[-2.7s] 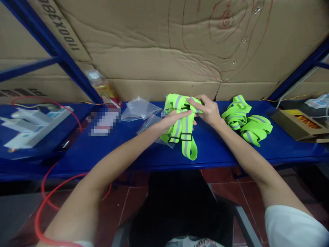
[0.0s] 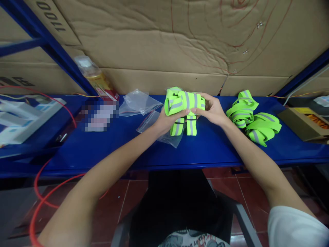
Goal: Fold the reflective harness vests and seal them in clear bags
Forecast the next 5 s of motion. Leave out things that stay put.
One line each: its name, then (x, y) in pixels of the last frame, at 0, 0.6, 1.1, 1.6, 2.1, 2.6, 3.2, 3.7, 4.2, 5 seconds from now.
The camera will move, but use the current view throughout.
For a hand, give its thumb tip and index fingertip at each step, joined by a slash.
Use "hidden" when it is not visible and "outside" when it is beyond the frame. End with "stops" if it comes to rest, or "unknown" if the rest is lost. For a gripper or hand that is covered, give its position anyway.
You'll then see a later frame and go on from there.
neon green reflective harness vest: (184, 105) (183, 101) (184, 100) (183, 101) (186, 99) (189, 101) (197, 94) (202, 89) (203, 88) (186, 111)
clear zip bag: (160, 130) (160, 130) (160, 130) (160, 130) (160, 130) (160, 130) (160, 130) (168, 120) (143, 76) (168, 95)
left hand: (192, 111)/(187, 102) (194, 113)/(192, 103) (187, 103)/(185, 98) (189, 107)/(186, 94) (187, 104)/(186, 93) (186, 102)/(187, 100) (168, 98)/(159, 109) (159, 104)/(153, 105) (156, 85)/(154, 86) (175, 110)/(175, 99)
right hand: (193, 113)/(190, 97) (193, 109)/(198, 98) (198, 101)/(193, 96) (190, 112)/(194, 87) (200, 99)/(195, 86) (191, 114)/(189, 98) (195, 103)/(198, 92) (200, 96)/(202, 88) (202, 95)/(203, 91) (191, 118)/(186, 107)

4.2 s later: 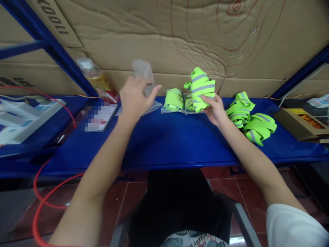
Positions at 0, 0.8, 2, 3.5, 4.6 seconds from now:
neon green reflective harness vest: (201, 89) (186, 111) (188, 109) (187, 117) (189, 105)
clear zip bag: (144, 78) (168, 95) (164, 93) (165, 101) (174, 87)
left hand: (156, 86)/(154, 87) (175, 111)/(174, 100) (176, 111)/(181, 97) (178, 115)/(188, 108) (184, 111)/(186, 102)
right hand: (201, 96)/(202, 92) (190, 118)/(185, 108) (185, 113)/(187, 102) (182, 116)/(184, 109) (193, 100)/(192, 95)

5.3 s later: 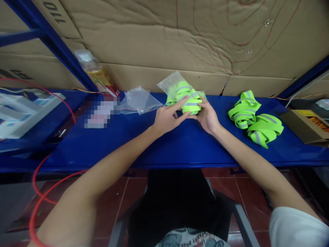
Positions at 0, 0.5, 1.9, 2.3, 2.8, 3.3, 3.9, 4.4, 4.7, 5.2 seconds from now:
neon green reflective harness vest: (188, 98) (186, 103) (182, 102) (183, 101) (189, 98) (187, 99) (188, 98) (190, 98) (198, 91) (190, 122)
clear zip bag: (177, 88) (182, 98) (181, 101) (183, 101) (189, 98) (187, 99) (188, 98) (190, 99) (199, 90) (189, 120)
left hand: (189, 113)/(188, 97) (192, 118)/(188, 101) (186, 108)/(185, 103) (184, 111)/(190, 109) (183, 109)/(190, 108) (179, 110)/(187, 108) (176, 110)/(183, 106) (180, 111)/(183, 110) (183, 108)/(178, 90) (188, 106)/(181, 115)
right hand: (198, 99)/(192, 92) (191, 103)/(198, 99) (187, 110)/(190, 100) (192, 105)/(194, 107) (193, 106)/(198, 108) (194, 113)/(193, 105) (193, 112)/(191, 106) (192, 112)/(191, 104) (204, 99)/(207, 89) (195, 104)/(193, 104)

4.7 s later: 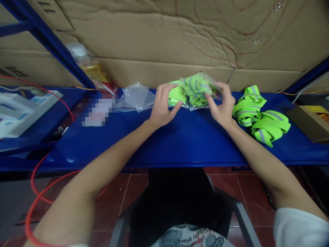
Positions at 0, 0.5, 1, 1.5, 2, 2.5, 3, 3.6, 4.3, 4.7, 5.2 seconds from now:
neon green reflective harness vest: (199, 87) (190, 121) (187, 121) (185, 124) (184, 124) (185, 125) (188, 122) (189, 122) (190, 122) (190, 124) (190, 127)
clear zip bag: (200, 86) (190, 118) (188, 119) (185, 121) (184, 121) (184, 122) (188, 120) (188, 120) (190, 120) (189, 121) (189, 125)
left hand: (183, 105)/(178, 87) (189, 103)/(182, 112) unknown
right hand: (206, 96)/(209, 85) (196, 101)/(194, 102) (198, 96)/(191, 106) (195, 98)/(193, 102) (195, 100)/(196, 101) (195, 101)/(195, 101) (198, 98)/(199, 100) (198, 97)/(197, 100) (197, 100)/(197, 100) (194, 103)/(196, 102) (191, 106)/(193, 106)

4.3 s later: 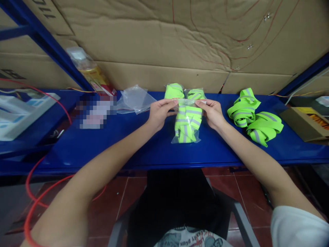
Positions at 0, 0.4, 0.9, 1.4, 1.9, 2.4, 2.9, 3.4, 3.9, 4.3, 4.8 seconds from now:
neon green reflective harness vest: (188, 123) (187, 125) (188, 128) (188, 127) (188, 129) (188, 129) (189, 135) (189, 135) (189, 137) stops
clear zip bag: (188, 121) (187, 123) (187, 126) (187, 125) (188, 127) (188, 127) (188, 133) (188, 133) (188, 136) stops
left hand: (181, 101)/(178, 103) (182, 102)/(178, 104) (186, 106)/(183, 106) (184, 105)/(182, 106) (187, 107)/(183, 107) (186, 107)/(184, 107) (189, 111)/(186, 112) (187, 110)/(185, 111) (191, 114)/(187, 115) (190, 111)/(186, 115) (190, 111)/(184, 118)
right hand: (194, 102)/(195, 102) (191, 105)/(193, 104) (188, 108)/(191, 108) (189, 107)/(190, 105) (189, 107)/(191, 107) (187, 109)/(190, 109) (191, 112)/(191, 113) (188, 116)/(190, 115) (187, 120)/(189, 117) (187, 117)/(192, 120) (185, 116)/(193, 121)

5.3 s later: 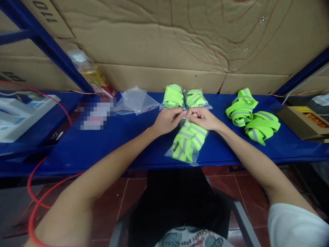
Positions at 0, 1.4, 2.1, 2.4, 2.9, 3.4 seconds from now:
neon green reflective harness vest: (189, 141) (193, 85) stops
clear zip bag: (188, 139) (192, 86) stops
clear zip bag: (138, 100) (136, 99) (185, 90) (182, 93) (183, 96) hidden
left hand: (186, 112)/(176, 121) (151, 109)/(149, 104) (181, 111)/(188, 108) (180, 111)/(177, 113) (179, 108)/(175, 92) unknown
right hand: (184, 120)/(191, 121) (197, 96)/(200, 97) (185, 109)/(184, 103) (182, 116)/(184, 108) (189, 114)/(190, 107) (220, 98)/(233, 87)

